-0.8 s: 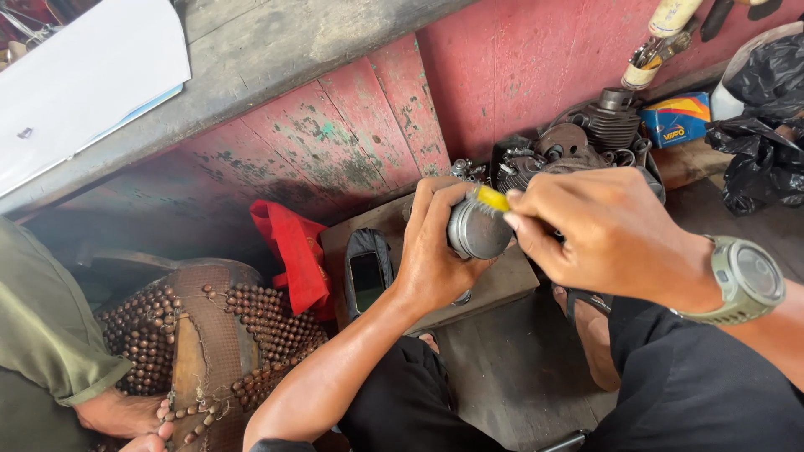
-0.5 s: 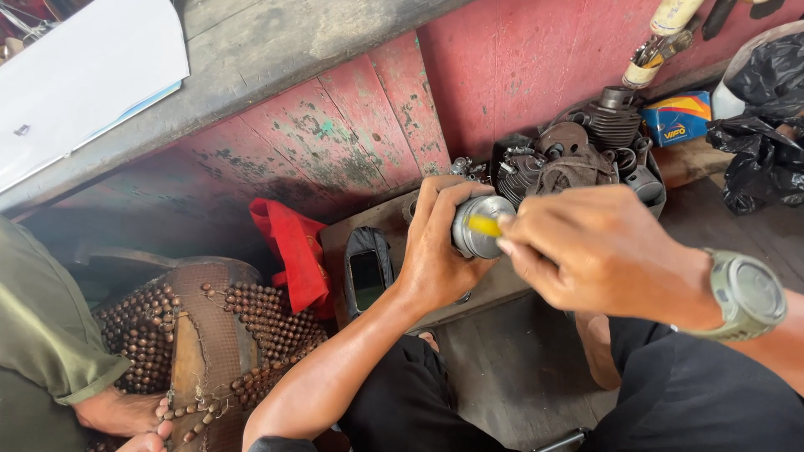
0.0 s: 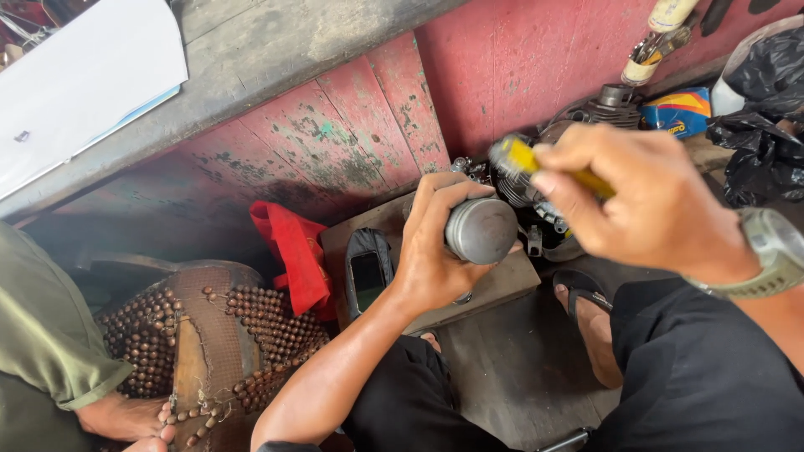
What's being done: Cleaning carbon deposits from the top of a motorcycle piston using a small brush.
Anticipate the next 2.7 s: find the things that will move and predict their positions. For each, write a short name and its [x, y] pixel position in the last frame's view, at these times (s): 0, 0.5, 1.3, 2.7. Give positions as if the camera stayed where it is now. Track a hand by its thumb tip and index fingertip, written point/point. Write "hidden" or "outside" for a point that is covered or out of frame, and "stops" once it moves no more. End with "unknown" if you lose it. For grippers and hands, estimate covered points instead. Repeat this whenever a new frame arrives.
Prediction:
silver metal piston: [482, 231] [470, 219] [476, 221] [470, 219]
small yellow-handled brush: [580, 178] [584, 145] [568, 171] [618, 117]
left hand: [518, 247]/[487, 189] [511, 236]/[475, 181] [514, 240]/[485, 183] [509, 239]/[473, 179]
right hand: [542, 177]/[552, 164] [538, 166]/[534, 157] [516, 209]/[521, 218] [562, 132]/[565, 137]

